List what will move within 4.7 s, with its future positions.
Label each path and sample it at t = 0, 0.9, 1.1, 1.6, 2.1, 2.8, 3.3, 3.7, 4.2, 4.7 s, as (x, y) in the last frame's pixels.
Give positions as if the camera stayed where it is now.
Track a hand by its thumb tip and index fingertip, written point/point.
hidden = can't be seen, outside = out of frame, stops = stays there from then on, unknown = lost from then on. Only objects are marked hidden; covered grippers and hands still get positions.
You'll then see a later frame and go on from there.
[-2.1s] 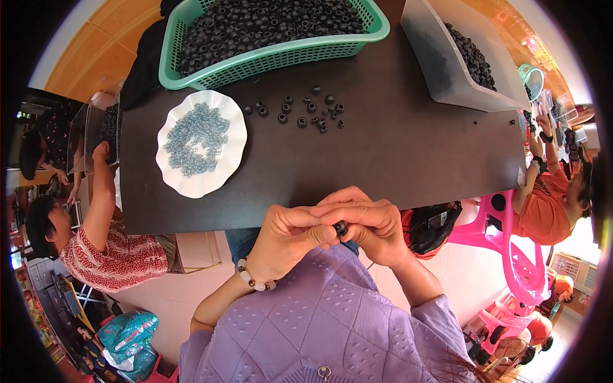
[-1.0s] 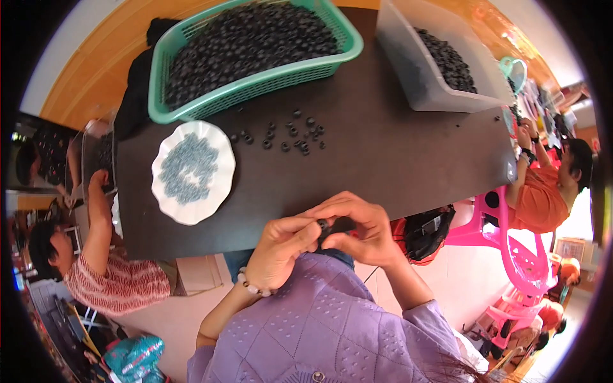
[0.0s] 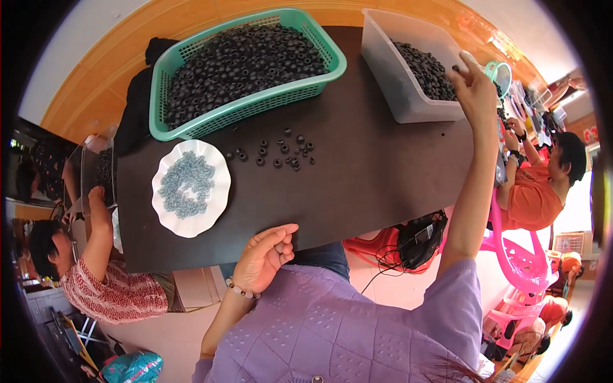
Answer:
black round plastic housing: (309, 146) (314, 146) (318, 149) (319, 220) (312, 232) (294, 229) (287, 224) (287, 226) (268, 240) (249, 237)
left hand: (279, 233)/(293, 227) (278, 231)/(293, 225) (280, 231)/(295, 224) (299, 222)/(315, 219) (302, 232)/(321, 229) (284, 226)/(295, 232) (278, 222)/(292, 224) (278, 224)/(294, 225) (259, 239)/(273, 239) (241, 238)/(256, 237)
right hand: (454, 70)/(458, 61) (318, 150)/(311, 140) (326, 154)/(318, 143) (323, 225)/(320, 214) (313, 243)/(315, 228) (324, 161)/(322, 154) (317, 160)/(316, 153) (316, 166)/(316, 158) (282, 176)/(277, 171) (258, 168)/(256, 161)

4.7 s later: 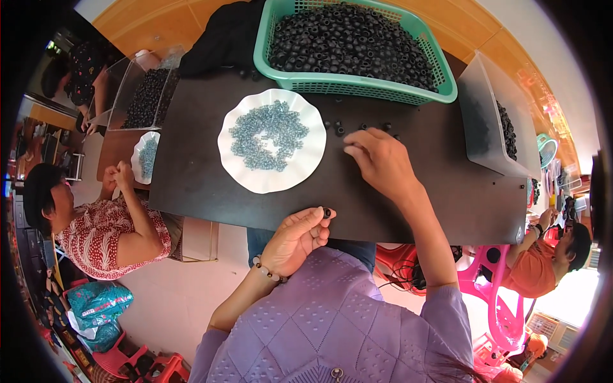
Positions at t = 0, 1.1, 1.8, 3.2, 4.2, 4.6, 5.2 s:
black round plastic housing: (327, 213) (324, 213) (341, 218) (352, 210) (352, 210) (356, 207) (375, 220)
small black plastic insert: (387, 161) (387, 161) (387, 161) hidden hidden (387, 179) (383, 223)
small translucent blue ring: hidden hidden (349, 220) (353, 210) (352, 210) (356, 207) hidden
left hand: (317, 210)/(331, 214) (315, 212)/(329, 214) (334, 220)/(343, 212) (345, 210)/(354, 209) (345, 211)/(355, 210) (347, 205)/(357, 206) (367, 216)/(376, 220)
right hand: (354, 149)/(354, 141) (280, 139)/(280, 135) (361, 221)/(361, 218) (388, 166)/(391, 159) (389, 158)/(394, 158) (400, 180)/(399, 175) (398, 221)/(395, 219)

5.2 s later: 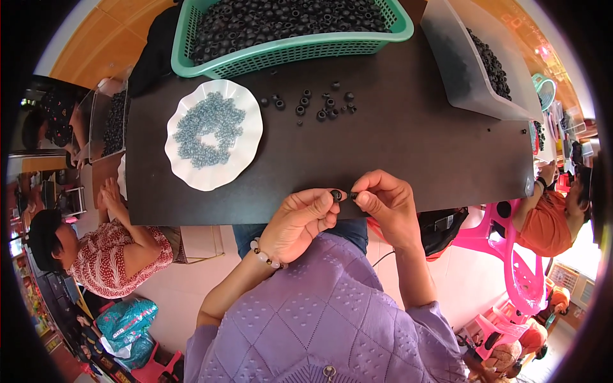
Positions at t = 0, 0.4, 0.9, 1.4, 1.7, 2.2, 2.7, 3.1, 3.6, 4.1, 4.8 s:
black round plastic housing: (335, 195) (340, 202) (340, 208) (344, 222) (346, 228) (342, 236) (339, 227) (342, 226) (344, 227) (347, 231) (344, 226)
small black plastic insert: (352, 195) (348, 204) (344, 211) (347, 227) (346, 230) (344, 234) (341, 239) (342, 239) (348, 236) (349, 241) (358, 243)
left hand: (323, 194)/(338, 195) (324, 200)/(336, 205) (326, 205)/(338, 205) (336, 218)/(344, 220) (336, 226)/(343, 232) (331, 232)/(344, 227) (330, 229)/(342, 229) (332, 226)/(345, 229) (335, 228)/(346, 227) (339, 232)/(348, 232) (333, 225)/(343, 231)
right hand: (358, 195)/(357, 191) (353, 206)/(352, 200) (348, 213)/(351, 206) (349, 232)/(335, 208) (354, 239)/(334, 218) (352, 248)/(330, 225) (357, 239)/(335, 212) (344, 242)/(358, 227) (346, 244)/(361, 228) (353, 252)/(359, 237) (356, 250)/(367, 235)

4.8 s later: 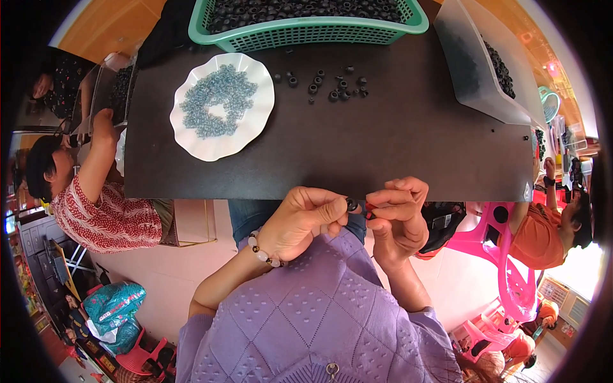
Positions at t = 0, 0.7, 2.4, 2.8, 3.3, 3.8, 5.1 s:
black round plastic housing: (351, 204) (353, 210) (351, 204) (355, 191) (369, 190) (523, 81) hidden
black round plastic housing: (361, 80) (361, 80) (361, 80) (361, 80) (361, 80) (361, 80) (365, 110)
left hand: (340, 201)/(349, 209) (345, 209)/(352, 212) (344, 203)/(351, 207) (345, 190)/(355, 190) (355, 190)/(365, 189) (315, 161)/(334, 162) (321, 156)/(341, 158)
right hand: (363, 227)/(374, 214) (355, 228)/(362, 205) (354, 215)/(342, 193) (366, 219)/(361, 167) (361, 205)/(368, 176) (521, 90)/(523, 78) (372, 122)/(370, 104)

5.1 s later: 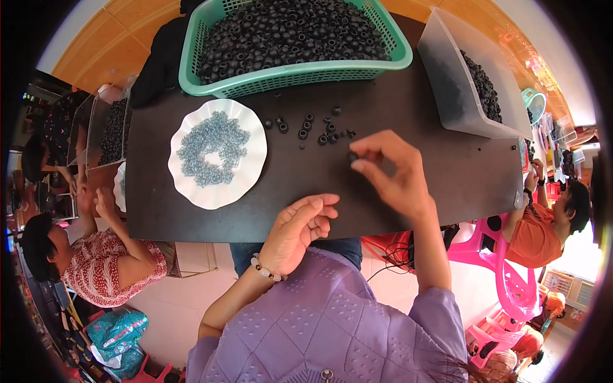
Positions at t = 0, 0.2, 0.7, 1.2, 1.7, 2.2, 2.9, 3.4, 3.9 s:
black round plastic housing: (353, 156) (339, 203) (328, 222) (327, 232) (324, 233) (305, 219) (287, 210) (286, 208) (277, 219)
left hand: (315, 201)/(334, 200) (320, 199)/(337, 200) (319, 221)/(332, 212) (320, 235)/(326, 217) (317, 235)/(330, 224) (297, 219)/(309, 216) (280, 213)/(292, 204) (276, 210)/(292, 205) (272, 221)/(284, 215)
right hand: (361, 165)/(359, 148) (349, 207)/(347, 190) (331, 233)/(335, 207) (329, 239)/(334, 224) (329, 235)/(329, 226) (347, 178)/(346, 165) (332, 115)/(336, 112) (330, 153)/(330, 152) (289, 178)/(287, 174)

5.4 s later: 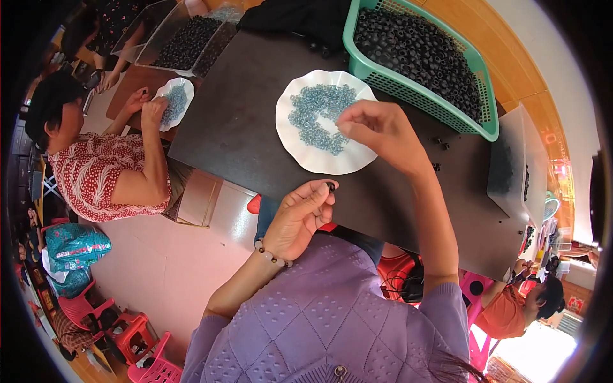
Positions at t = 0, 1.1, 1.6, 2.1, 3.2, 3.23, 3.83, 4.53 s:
black round plastic housing: (330, 186) (366, 195) (372, 207) (375, 209) (388, 226) (388, 226) (390, 237) (397, 250)
small black plastic insert: hidden hidden hidden (407, 218) (405, 234) (405, 234) (403, 242) (407, 254)
small translucent blue ring: (337, 124) (375, 197) (378, 208) (375, 209) (389, 227) (389, 227) hidden hidden
left hand: (322, 187)/(334, 185) (355, 196)/(368, 194) (360, 204)/(372, 201) (368, 208)/(379, 206) (380, 224)/(389, 222) (380, 224)/(389, 222) (386, 239)/(389, 235) (393, 248)/(390, 247)
right hand: (346, 130)/(346, 130) (381, 201)/(384, 197) (381, 211)/(386, 205) (408, 214)/(404, 210) (399, 237)/(404, 229) (399, 237)/(404, 229) (397, 248)/(399, 231) (398, 266)/(393, 239)

